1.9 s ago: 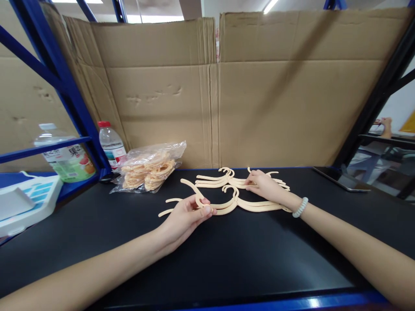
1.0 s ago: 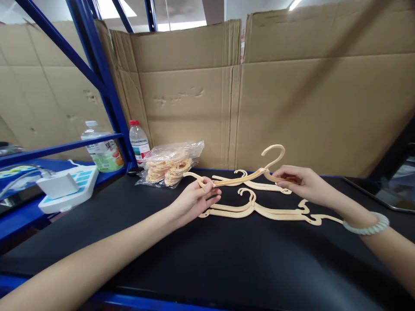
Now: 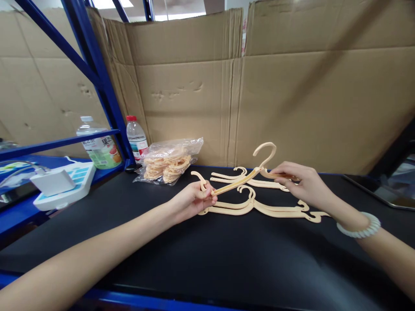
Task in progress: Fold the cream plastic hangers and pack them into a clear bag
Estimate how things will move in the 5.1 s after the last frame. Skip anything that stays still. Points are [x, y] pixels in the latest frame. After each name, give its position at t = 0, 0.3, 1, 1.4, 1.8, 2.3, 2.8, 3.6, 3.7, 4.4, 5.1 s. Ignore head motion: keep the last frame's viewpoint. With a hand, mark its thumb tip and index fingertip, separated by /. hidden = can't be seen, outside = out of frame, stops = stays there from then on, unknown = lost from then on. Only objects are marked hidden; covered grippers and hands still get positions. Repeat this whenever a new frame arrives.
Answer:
cream plastic hanger: [258, 170] [253, 178] [251, 164] [264, 167] [254, 203] [256, 207] [254, 204] [254, 200] stops
cream hanger end piece: [202, 181] [199, 181] [192, 179] [199, 182] [190, 205] [190, 210] [189, 209] [190, 204] [189, 204] [193, 200] [193, 199]
left hand: [217, 193]/[208, 192] [214, 193]/[205, 190] [208, 184]/[207, 181] [236, 223]/[246, 222] [236, 237]/[251, 234] [250, 275]/[265, 230] [246, 255]/[251, 215] [243, 246]/[248, 211] unknown
right hand: [276, 177]/[271, 178] [277, 179]/[268, 181] [273, 178]/[269, 180] [286, 188]/[283, 188] [289, 219]/[285, 220] [269, 220]/[263, 192] [253, 220]/[256, 194] [252, 217]/[255, 191] [252, 216]/[255, 191] unknown

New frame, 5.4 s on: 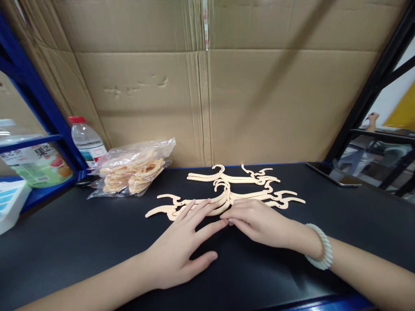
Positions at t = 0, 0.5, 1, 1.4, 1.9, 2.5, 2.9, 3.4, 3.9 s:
cream plastic hanger: [221, 176] [221, 176] [221, 176] [221, 176] [221, 176] [221, 176] [221, 177] [227, 164] [236, 174]
cream hanger end piece: [265, 171] [265, 171] [265, 171] [265, 172] [254, 171] [201, 207] [187, 201] [158, 186] [161, 183]
left hand: [211, 252]/[230, 223] [211, 251]/[230, 226] [209, 251]/[227, 239] [209, 253]/[227, 243] [218, 230]/[227, 220] [213, 218]/[209, 224] [202, 207]/[198, 217] [187, 191]/[185, 192] [181, 191]/[176, 192]
right hand: [232, 219]/[221, 226] [231, 225]/[223, 230] [267, 168]/[262, 169] [268, 173]/[261, 174] [254, 170]/[252, 173] [237, 186]/[228, 180] [244, 184]/[244, 186] [251, 178]/[250, 174] [255, 180]/[255, 179]

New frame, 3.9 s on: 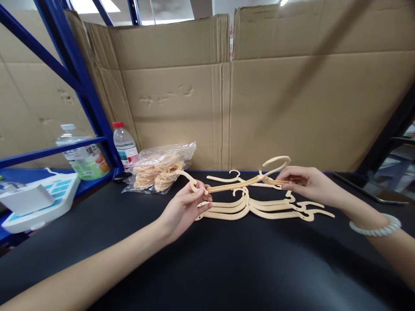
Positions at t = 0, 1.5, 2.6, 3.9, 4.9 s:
cream plastic hanger: [259, 178] [248, 168] [251, 213] [250, 204] [251, 206]
cream hanger end piece: [193, 181] [182, 194] [183, 220] [187, 210] [185, 210]
left hand: [207, 190]/[201, 191] [208, 194]/[203, 205] [233, 261]/[242, 254] [234, 258]/[245, 238] [235, 265]/[253, 244]
right hand: [279, 185]/[277, 185] [276, 189]/[275, 190] [289, 218]/[287, 217] [274, 213]/[269, 204] [276, 224]/[279, 226]

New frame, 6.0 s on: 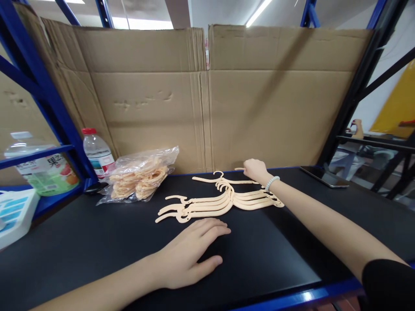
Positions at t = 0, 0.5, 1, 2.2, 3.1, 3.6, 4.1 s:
cream plastic hanger: [221, 179] [221, 179] [221, 180] [246, 182] [237, 196] [235, 180] [241, 176]
cream hanger end piece: [243, 169] [208, 200] [199, 197] [180, 193] [175, 195] [169, 195] [175, 208]
left hand: [219, 260]/[233, 235] [212, 212]/[208, 213] [205, 204]/[201, 211] [195, 194]/[193, 198] [192, 202]/[186, 203] [194, 199]/[186, 203] [224, 254]/[228, 254]
right hand: [244, 170]/[245, 170] [208, 207]/[210, 206] [236, 178]/[234, 179] [261, 189]/[257, 187] [257, 194]/[254, 195] [255, 193]/[250, 192] [258, 191]/[259, 191]

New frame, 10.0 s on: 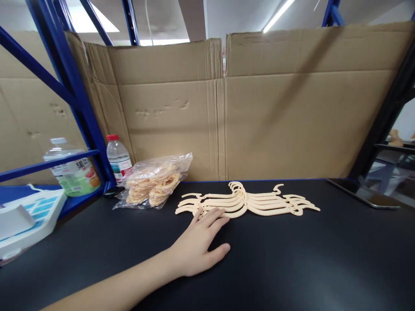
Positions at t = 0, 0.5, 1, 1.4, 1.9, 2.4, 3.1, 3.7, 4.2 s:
cream plastic hanger: [246, 208] [246, 208] [246, 208] [246, 208] [243, 202] [243, 195] [253, 181] [246, 190] [243, 191]
cream hanger end piece: [188, 210] [188, 210] [188, 210] [188, 210] [191, 201] [193, 207] [191, 197] [203, 207] [201, 208]
left hand: [226, 247]/[231, 221] [226, 245]/[231, 221] [227, 244]/[232, 220] [226, 244]/[230, 221] [224, 245]/[234, 223] [222, 234]/[230, 220] [207, 212]/[197, 197] [220, 222]/[214, 199] [213, 207]/[211, 215]

